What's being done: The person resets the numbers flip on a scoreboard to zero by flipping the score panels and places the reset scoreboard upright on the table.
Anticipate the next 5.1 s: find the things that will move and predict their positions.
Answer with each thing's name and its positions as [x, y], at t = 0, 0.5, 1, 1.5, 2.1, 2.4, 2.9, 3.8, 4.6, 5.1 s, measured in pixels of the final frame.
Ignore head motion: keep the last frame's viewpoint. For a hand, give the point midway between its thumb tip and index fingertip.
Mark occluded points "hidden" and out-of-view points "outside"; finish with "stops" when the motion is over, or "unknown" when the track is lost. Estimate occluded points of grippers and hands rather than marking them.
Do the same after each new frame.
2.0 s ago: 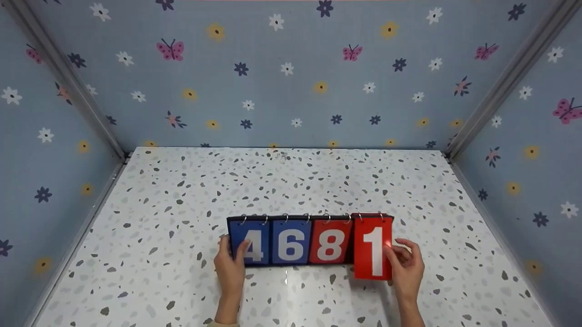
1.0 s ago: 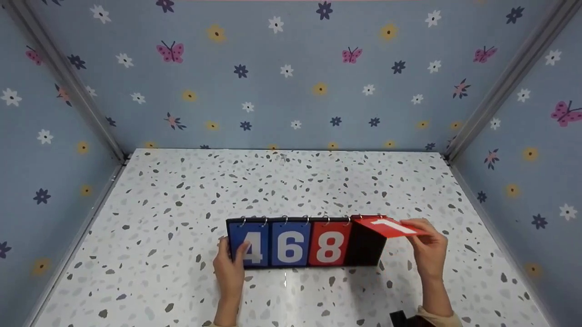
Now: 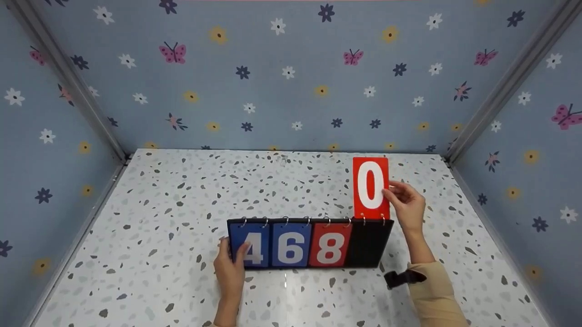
red score card 1 (0 on the back): [371, 188] [366, 204] hidden hidden hidden hidden hidden hidden hidden hidden
red score card 8 (7 on the back): [330, 245] [330, 245] [330, 245] [330, 245] [330, 245] [330, 245] [330, 250] [336, 259] [347, 241] [344, 195]
right hand: [381, 183] [378, 196] [393, 210] [379, 232] [346, 246] [340, 245] [336, 248] [342, 247] [353, 230] [350, 200]

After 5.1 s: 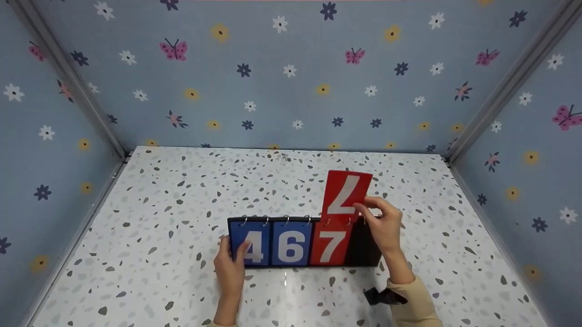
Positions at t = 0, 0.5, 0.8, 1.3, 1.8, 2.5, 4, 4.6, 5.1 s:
red score card 8 (7 on the back): [346, 193] [337, 190] [336, 190] [331, 206] hidden hidden hidden hidden hidden
red score card 7 (6 on the back): [331, 244] [331, 244] [331, 244] [331, 244] [331, 244] [331, 244] [336, 255] [345, 252] [344, 208]
right hand: [351, 199] [343, 189] [341, 189] [342, 189] [352, 207] [340, 237] [342, 245] [353, 239] [350, 208]

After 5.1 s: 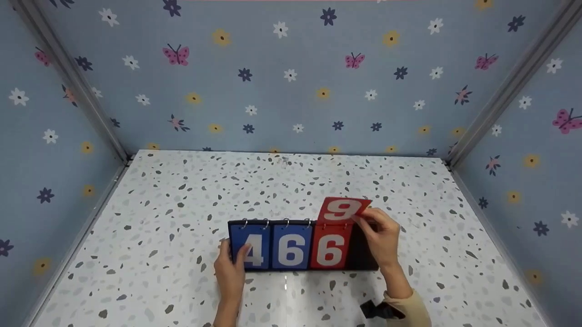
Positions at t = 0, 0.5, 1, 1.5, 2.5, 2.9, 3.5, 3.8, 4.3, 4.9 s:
red score card 7 (6 on the back): [343, 211] [334, 190] [330, 198] hidden hidden hidden hidden hidden hidden hidden
red score card 6 (5 on the back): [330, 248] [330, 248] [330, 248] [330, 248] [330, 248] [328, 247] [328, 249] [330, 252] [330, 258] [337, 260]
right hand: [350, 211] [341, 192] [338, 192] [346, 200] [337, 240] [335, 242] [336, 246] [338, 245] [339, 248] [345, 248]

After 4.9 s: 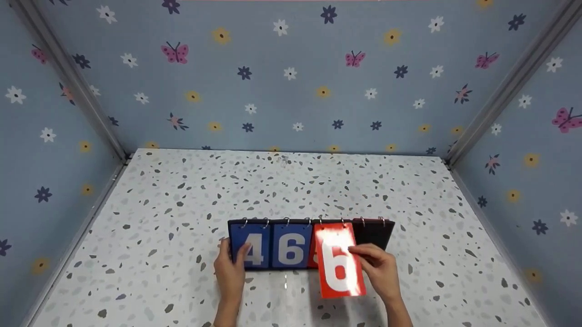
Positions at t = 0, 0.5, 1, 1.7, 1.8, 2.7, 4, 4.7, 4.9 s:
red score card 6 (5 on the back): [339, 260] [345, 235] [342, 203] [337, 190] [337, 189] [332, 191] hidden hidden hidden
red score card 5 (4 on the back): [315, 252] [315, 252] [315, 252] [315, 252] [315, 252] [315, 252] [315, 252] [328, 247] [329, 248]
right hand: [346, 247] [348, 226] [346, 205] [342, 190] [342, 189] [342, 191] [338, 237] [334, 243] [335, 245]

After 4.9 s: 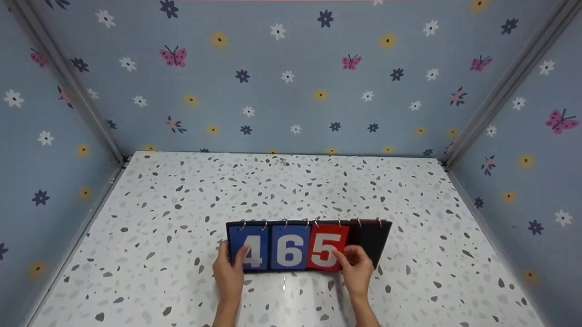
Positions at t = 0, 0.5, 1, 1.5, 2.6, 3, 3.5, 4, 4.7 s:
red score card 5 (4 on the back): [326, 248] [330, 253] [333, 259] [336, 261] [336, 191] [331, 192] [327, 200] hidden hidden
right hand: [333, 247] [337, 245] [340, 244] [344, 244] [341, 196] [338, 190] [339, 194] [347, 220] [336, 239]

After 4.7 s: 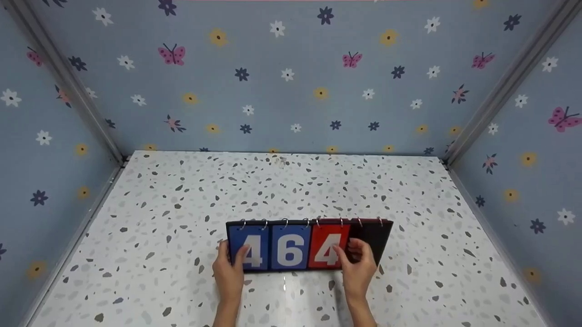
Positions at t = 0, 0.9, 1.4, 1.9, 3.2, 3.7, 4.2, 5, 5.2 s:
red score card 4 (3 on the back): [328, 247] [327, 249] [326, 259] [330, 264] [334, 190] [329, 193] [324, 209] hidden hidden
right hand: [336, 239] [337, 241] [340, 240] [345, 240] [343, 196] [337, 194] [341, 195] [344, 229] [342, 233]

